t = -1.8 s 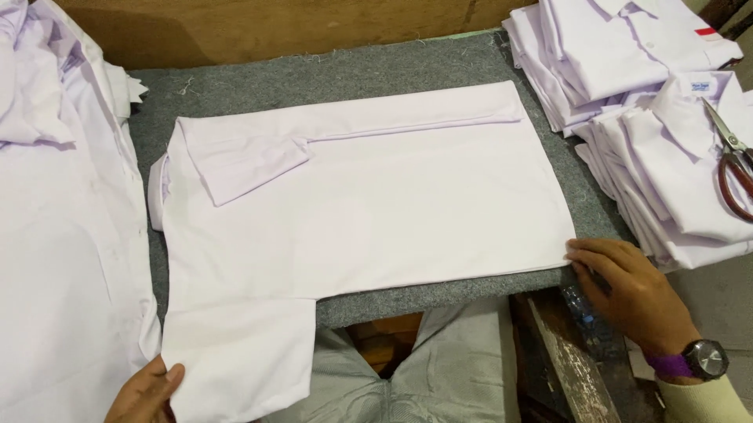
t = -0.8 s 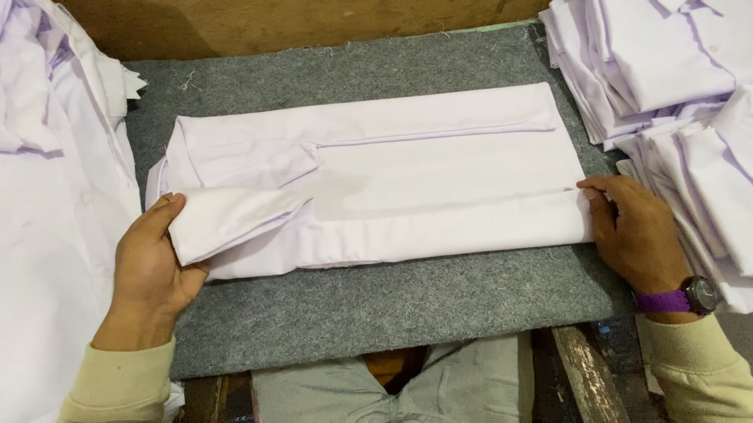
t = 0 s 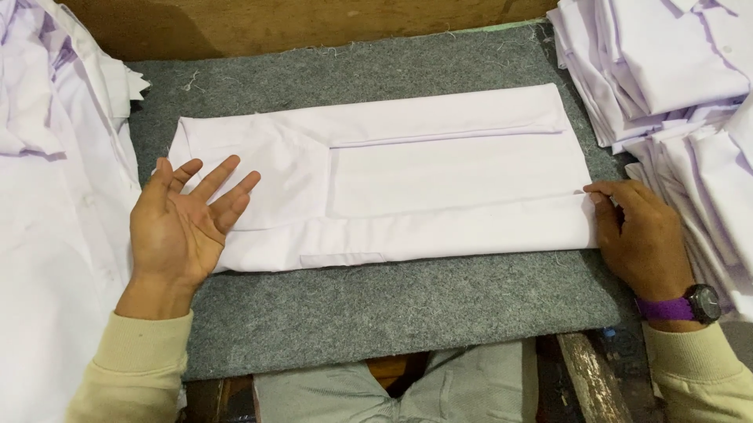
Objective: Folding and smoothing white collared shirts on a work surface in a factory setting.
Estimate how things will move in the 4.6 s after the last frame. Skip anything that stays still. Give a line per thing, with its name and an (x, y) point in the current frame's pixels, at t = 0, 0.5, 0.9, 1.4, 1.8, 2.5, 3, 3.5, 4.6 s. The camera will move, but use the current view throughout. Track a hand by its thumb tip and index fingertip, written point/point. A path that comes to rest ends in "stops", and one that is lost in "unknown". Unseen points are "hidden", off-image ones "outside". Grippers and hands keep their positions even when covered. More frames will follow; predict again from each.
white collared shirt: (375, 180) (373, 182) (376, 182) (372, 183) (368, 183) (360, 177) (353, 158) (341, 167) (372, 167)
left hand: (164, 158)/(201, 168) (201, 220)/(183, 212) (200, 208)/(183, 219) (200, 207)/(178, 230) (197, 210)/(175, 223) (355, 189)/(337, 145) (335, 189)/(332, 153) (324, 180)/(326, 154) (280, 264)/(256, 213)
right hand: (600, 201)/(591, 188) (599, 199)/(592, 187) (599, 198)/(595, 186) (597, 196)/(594, 184) (591, 195)/(597, 184) (383, 268)/(394, 215) (543, 210)/(591, 158) (524, 205)/(555, 169) (361, 256)/(365, 201)

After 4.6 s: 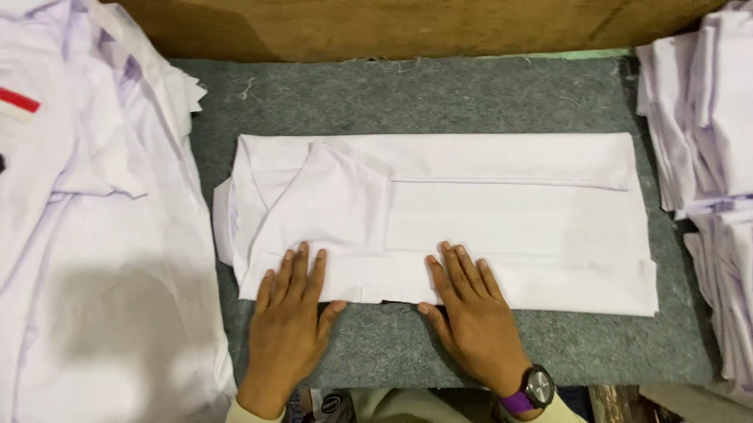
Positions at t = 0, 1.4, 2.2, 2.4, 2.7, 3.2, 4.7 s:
left hand: (344, 305)/(321, 252) (314, 163)/(296, 151) (280, 203)/(276, 191) (272, 202)/(276, 182) (275, 202)/(281, 177) (309, 183)/(302, 152) (359, 174)/(333, 140)
right hand: (421, 307)/(429, 256) (385, 197)/(394, 169) (367, 238)/(358, 237) (368, 240)/(362, 240) (370, 242)/(365, 242) (358, 255)/(350, 246) (415, 213)/(431, 167)

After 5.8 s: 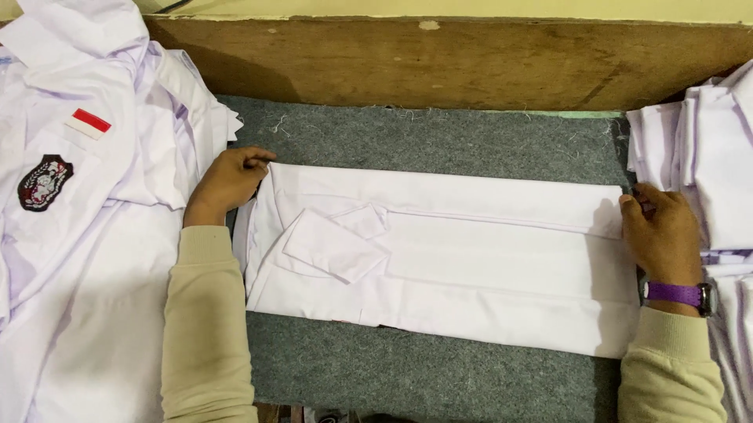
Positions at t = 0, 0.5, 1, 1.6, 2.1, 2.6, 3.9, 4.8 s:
white collared shirt: (438, 255) (439, 254) (436, 254) (432, 249) (437, 231) (439, 229) (419, 225) (418, 224)
left hand: (260, 164)/(277, 161) (269, 167)/(282, 161) (263, 168)/(274, 161) (277, 163)/(276, 160) (299, 123)/(297, 123) (612, 370)/(633, 370) (535, 313)/(536, 291) (548, 299)/(519, 270)
right hand: (627, 199)/(629, 199) (621, 199)/(623, 194) (625, 202)/(631, 202) (639, 187)/(647, 189) (647, 190)/(657, 187) (642, 191)/(639, 179) (564, 141)/(565, 154) (562, 346)/(554, 318)

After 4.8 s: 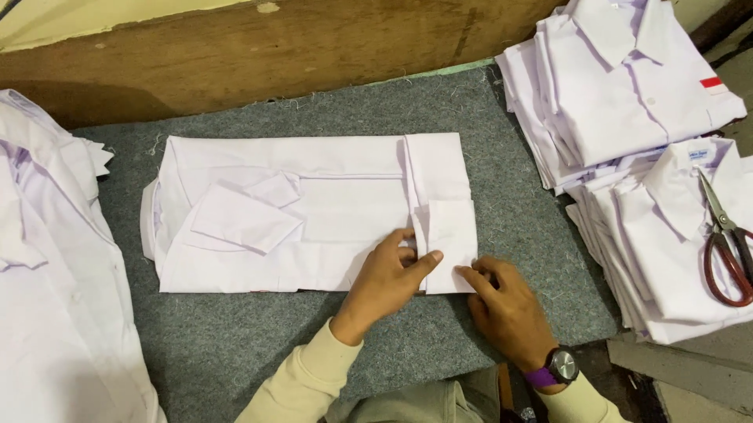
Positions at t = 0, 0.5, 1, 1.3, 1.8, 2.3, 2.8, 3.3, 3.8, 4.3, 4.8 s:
left hand: (440, 254)/(421, 233) (431, 200)/(416, 180) (415, 198)/(407, 181) (416, 195)/(396, 172) (432, 267)/(409, 238) (416, 264)/(409, 238) (400, 193)/(395, 173) (407, 205)/(411, 184) (403, 200)/(400, 179) (414, 269)/(414, 236) (386, 159)/(388, 140)
right hand: (478, 292)/(463, 268) (484, 261)/(475, 241) (464, 202)/(471, 189) (460, 199)/(469, 189) (427, 141)/(417, 122) (412, 134)/(418, 135) (439, 150)/(434, 141) (429, 210)/(430, 202) (424, 204)/(424, 197) (417, 199)/(426, 193) (425, 161)/(419, 147)

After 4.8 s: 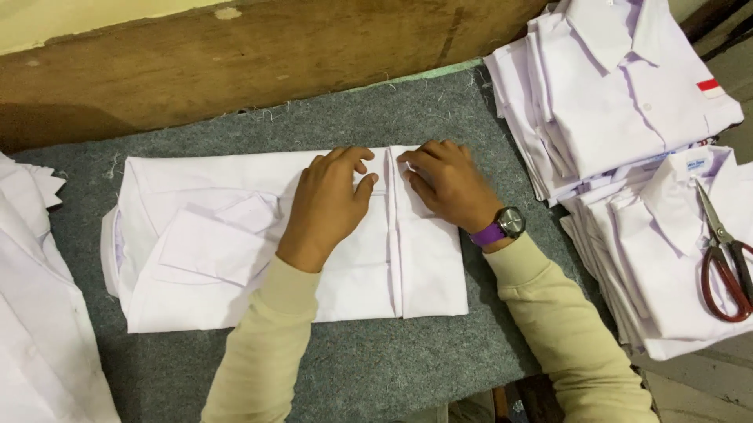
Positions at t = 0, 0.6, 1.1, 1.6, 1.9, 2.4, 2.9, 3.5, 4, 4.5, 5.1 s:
left hand: (368, 180)/(370, 158) (352, 137)/(360, 110) (384, 160)/(384, 162) (378, 168)/(381, 169) (387, 209)/(383, 220) (390, 190)/(393, 147) (403, 225)/(403, 174) (403, 225)/(403, 175) (402, 237)/(399, 176) (398, 239)/(398, 176) (428, 358)/(437, 307)
right hand: (411, 177)/(404, 162) (408, 176)/(402, 160) (409, 177)/(403, 161) (409, 178)/(403, 162) (410, 177)/(402, 159) (420, 174)/(411, 166) (432, 168)/(430, 165) (420, 186)/(419, 183) (413, 230)/(415, 224) (420, 192)/(424, 198) (469, 208)/(472, 185)

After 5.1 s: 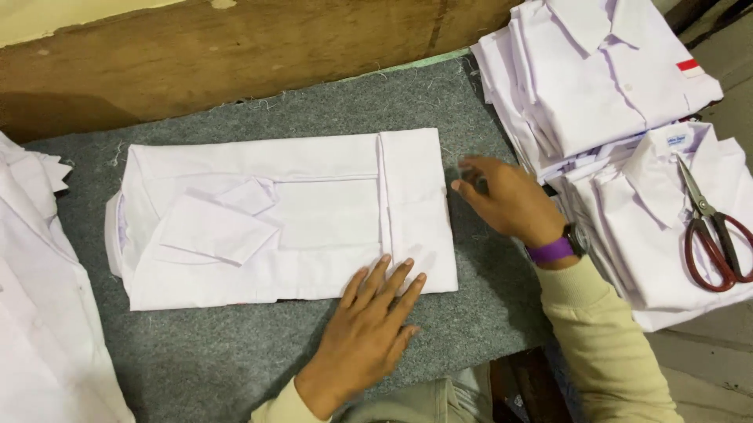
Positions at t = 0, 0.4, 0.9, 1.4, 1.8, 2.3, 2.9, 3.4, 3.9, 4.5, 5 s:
white collared shirt: (286, 219) (289, 218) (307, 228) (316, 256) (321, 254) (325, 271) (291, 262) (277, 220) stops
left hand: (417, 327)/(424, 277) (294, 350)/(302, 312) (252, 298)/(250, 292) (203, 238)/(167, 229) (312, 378)/(290, 340) outside/(375, 407) (189, 285)/(218, 296) (158, 200)/(177, 210) (161, 196)/(161, 204) (162, 201)/(159, 212) (168, 195)/(158, 195)
right hand: (456, 185)/(459, 165) (415, 139)/(421, 132) (456, 156)/(468, 162) (462, 275)/(469, 278) (488, 279)/(473, 260) (490, 322)/(473, 301) (378, 183)/(366, 179) (299, 115)/(297, 104) (293, 119)/(294, 101) (288, 124)/(308, 118) (296, 111)/(300, 87)

